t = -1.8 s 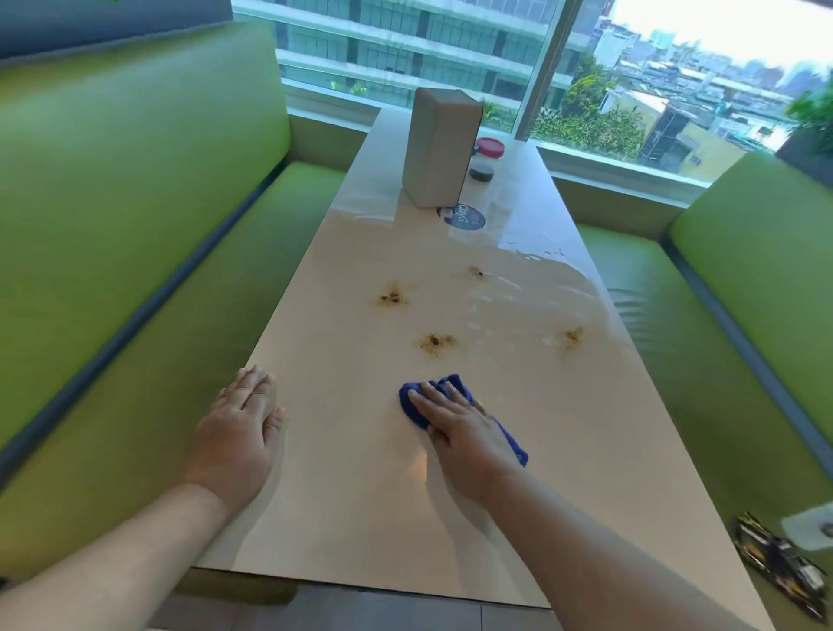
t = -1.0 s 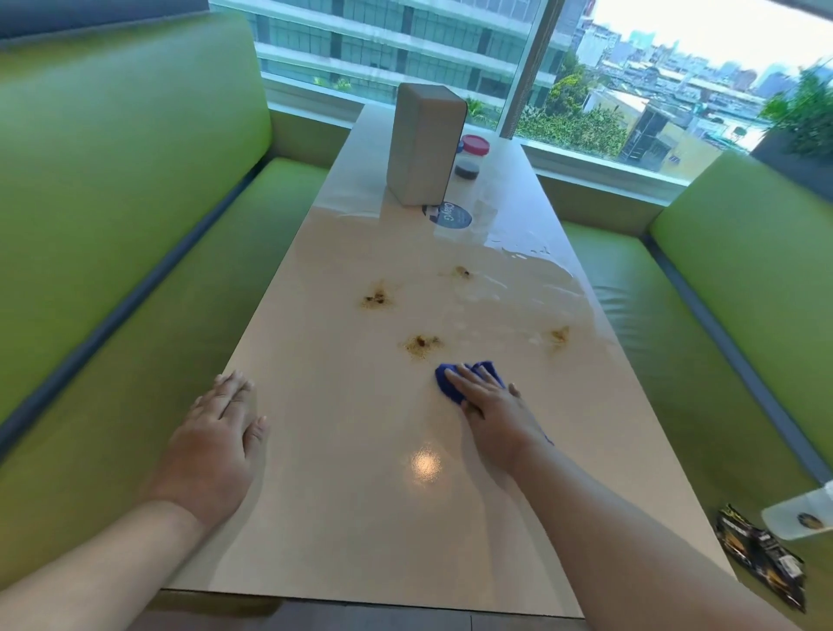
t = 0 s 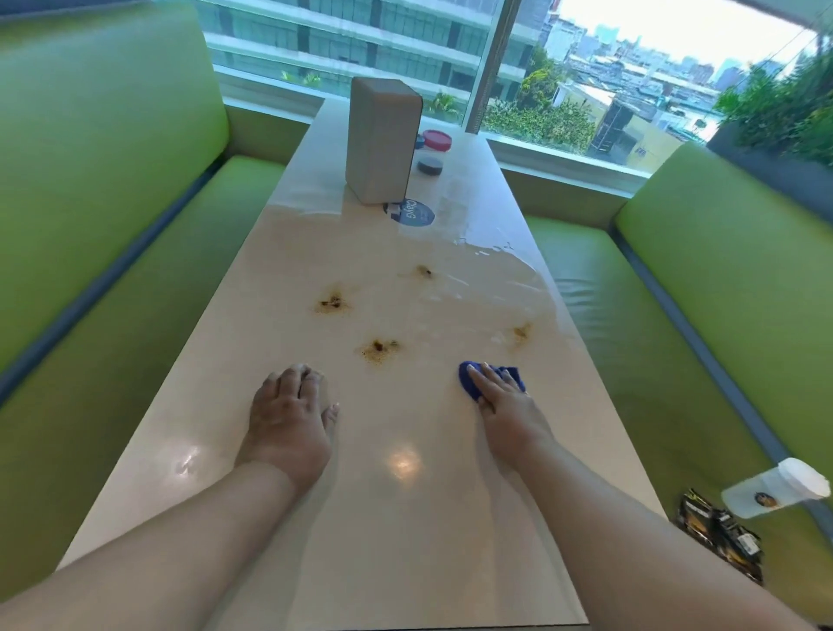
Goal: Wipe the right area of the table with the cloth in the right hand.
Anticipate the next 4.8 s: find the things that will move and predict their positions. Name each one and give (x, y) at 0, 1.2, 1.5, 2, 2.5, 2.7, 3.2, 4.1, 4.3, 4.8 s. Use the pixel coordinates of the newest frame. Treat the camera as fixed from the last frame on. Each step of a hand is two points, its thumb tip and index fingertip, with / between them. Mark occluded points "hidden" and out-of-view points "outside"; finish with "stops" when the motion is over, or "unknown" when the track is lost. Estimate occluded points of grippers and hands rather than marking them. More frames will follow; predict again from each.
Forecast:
blue cloth: (493, 386) (526, 396) (549, 365) (566, 362) (570, 351) (575, 363) (559, 336) (536, 291) (523, 305) (536, 320)
left hand: (331, 408)/(311, 386) (335, 399)/(310, 388) (339, 377)/(308, 358) (340, 380)/(310, 367) (346, 383)/(314, 370) (348, 383)/(313, 370) (351, 377)/(312, 365) stops
right hand: (484, 396)/(471, 365) (507, 404)/(487, 375) (541, 372)/(524, 346) (550, 363)/(534, 338) (555, 354)/(547, 328) (560, 365)/(551, 337) (566, 345)/(550, 326) (535, 298)/(529, 282) (530, 314)/(512, 294) (541, 330)/(522, 309)

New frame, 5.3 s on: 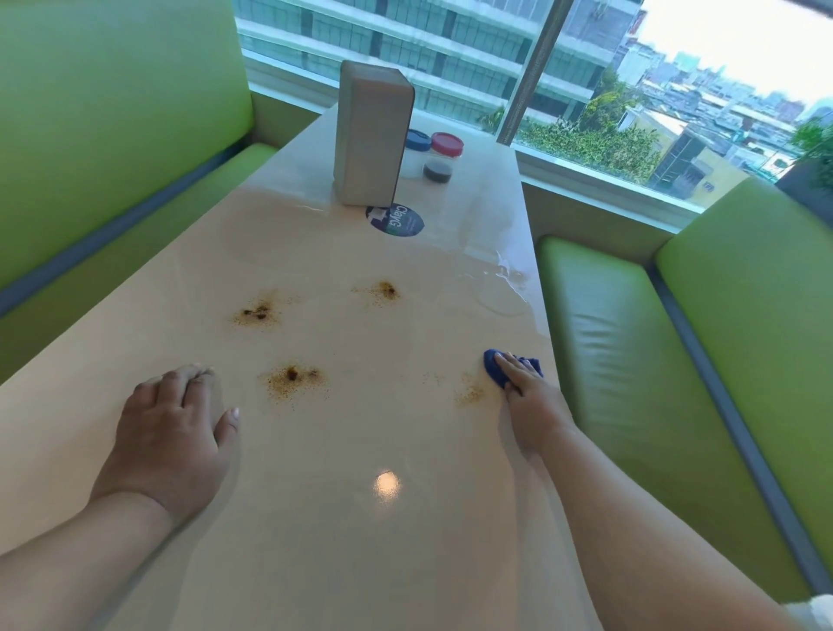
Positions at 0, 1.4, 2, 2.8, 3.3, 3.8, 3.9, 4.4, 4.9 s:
blue cloth: (513, 372) (469, 369) (434, 389) (403, 379) (427, 370) (377, 368) (373, 380) (359, 377) (344, 375)
left hand: (235, 410)/(204, 383) (231, 409)/(200, 387) (232, 410)/(204, 385) (229, 411)/(200, 385) (231, 409)/(204, 388) (231, 409)/(205, 388) (233, 409)/(209, 389) (157, 413)/(150, 390) (155, 413)/(149, 394)
right hand: (513, 383)/(498, 353) (466, 379)/(455, 348) (430, 398)/(407, 369) (385, 384)/(362, 352) (415, 379)/(399, 352) (363, 375)/(342, 341) (365, 389)/(339, 357) (352, 386)/(328, 354) (347, 385)/(318, 356)

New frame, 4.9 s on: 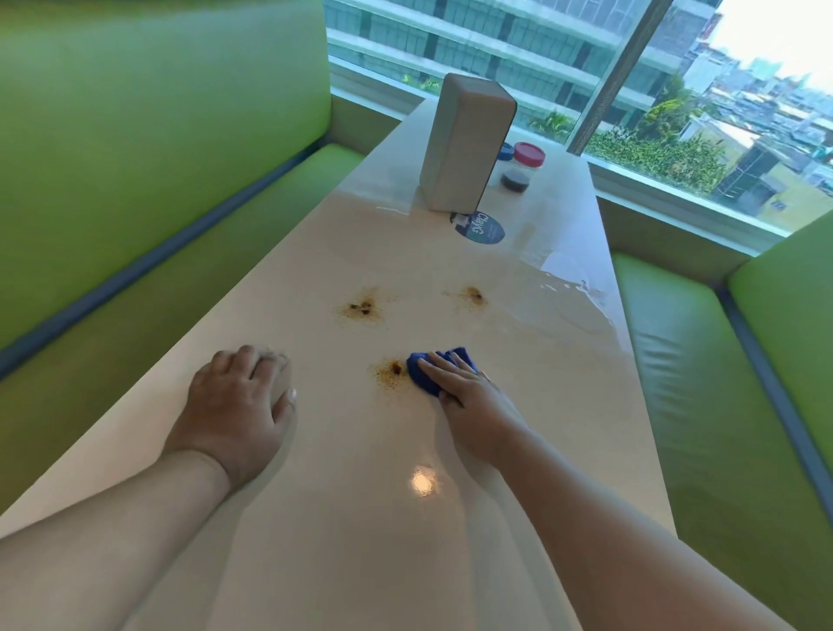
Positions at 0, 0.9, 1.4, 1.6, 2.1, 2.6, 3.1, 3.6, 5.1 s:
blue cloth: (445, 375) (447, 388) (448, 374) (428, 365) (412, 372) (402, 382) (407, 390) (419, 375) (396, 445)
right hand: (447, 385)/(421, 355) (442, 397)/(418, 363) (442, 383)/(419, 351) (415, 373)/(394, 339) (404, 382)/(377, 352) (398, 394)/(367, 366) (403, 399)/(375, 369) (418, 385)/(392, 354) (375, 461)/(343, 430)

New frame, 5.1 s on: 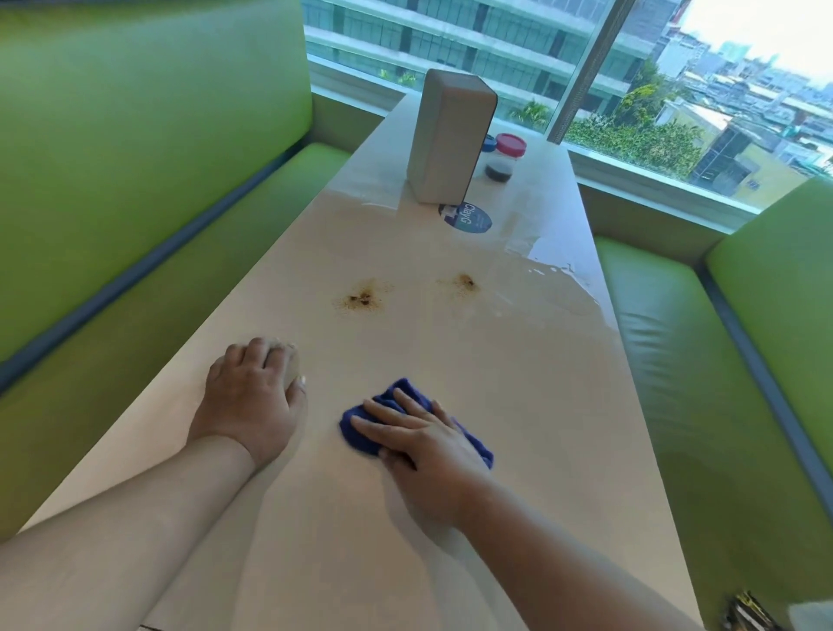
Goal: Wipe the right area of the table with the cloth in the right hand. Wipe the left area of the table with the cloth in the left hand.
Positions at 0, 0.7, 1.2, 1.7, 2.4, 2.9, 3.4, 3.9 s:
blue cloth: (404, 423) (459, 418) (432, 463) (399, 464) (374, 497) (326, 440) (244, 463) (208, 434)
left hand: (300, 380)/(285, 363) (296, 382)/(281, 361) (295, 385)/(278, 362) (290, 383)/(278, 360) (345, 406)/(352, 385) (376, 461)/(373, 397) (273, 499)/(306, 429) (258, 463)/(273, 400)
right hand: (385, 439)/(353, 412) (444, 426)/(417, 395) (428, 482)/(391, 450) (371, 493)/(360, 445) (387, 458)/(387, 413) (500, 467)/(505, 430) stops

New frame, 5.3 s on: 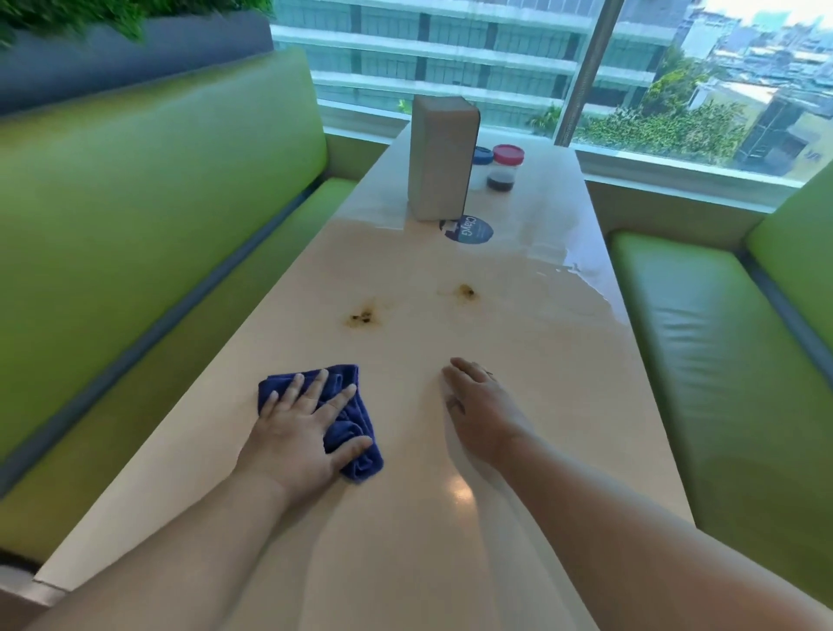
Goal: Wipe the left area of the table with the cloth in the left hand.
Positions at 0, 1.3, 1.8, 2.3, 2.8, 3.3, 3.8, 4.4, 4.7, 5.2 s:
blue cloth: (320, 412) (307, 317) (329, 326) (328, 322) (334, 309) (345, 312) (352, 329) (362, 321) (369, 333) (371, 328)
left hand: (370, 440)/(354, 377) (337, 325)/(329, 291) (356, 336)/(358, 304) (348, 334)/(357, 304) (359, 321)/(361, 291) (370, 326)/(374, 296) (367, 346)/(388, 320) (389, 344)/(399, 310) (388, 354)/(407, 321) (387, 343)/(404, 314)
right hand: (452, 392)/(444, 361) (432, 369)/(440, 339) stops

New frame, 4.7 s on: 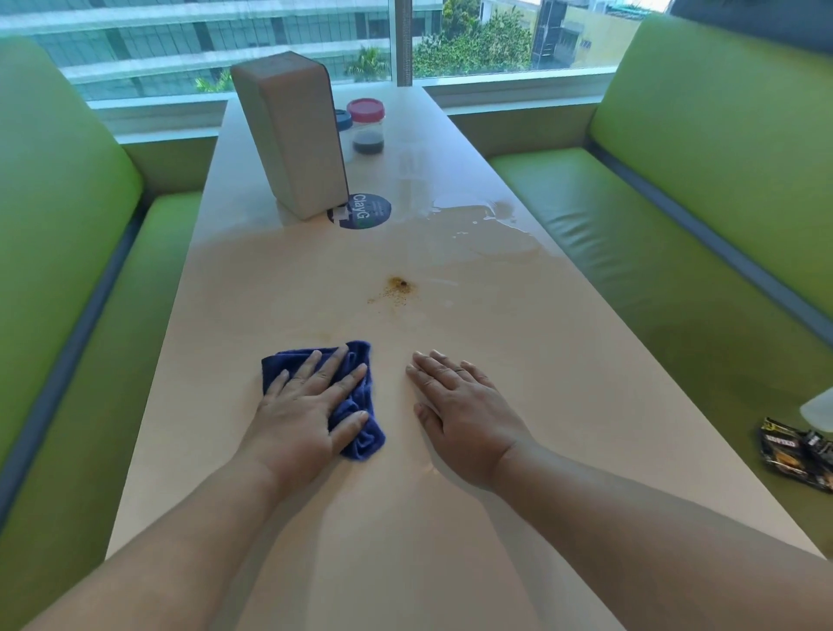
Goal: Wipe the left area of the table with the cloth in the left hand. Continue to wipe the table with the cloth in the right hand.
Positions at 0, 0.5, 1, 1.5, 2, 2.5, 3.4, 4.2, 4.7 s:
blue cloth: (324, 394) (322, 386) (330, 351) (260, 376) (224, 420) (213, 469) (296, 481) (400, 461) (477, 491)
left hand: (362, 412)/(360, 355) (353, 398)/(351, 347) (364, 357)/(361, 318) (299, 384)/(302, 343) (266, 430)/(276, 379) (252, 486)/(262, 420) (161, 572)/(172, 516) (202, 530)/(221, 494) (247, 598)/(225, 528)
right hand: (422, 401)/(408, 358) (421, 399)/(407, 357) (423, 399)/(409, 358) (425, 399)/(409, 357) (423, 399)/(411, 358) (421, 398)/(409, 358) (257, 540)/(238, 475) (358, 502)/(339, 447) (445, 525)/(422, 470)

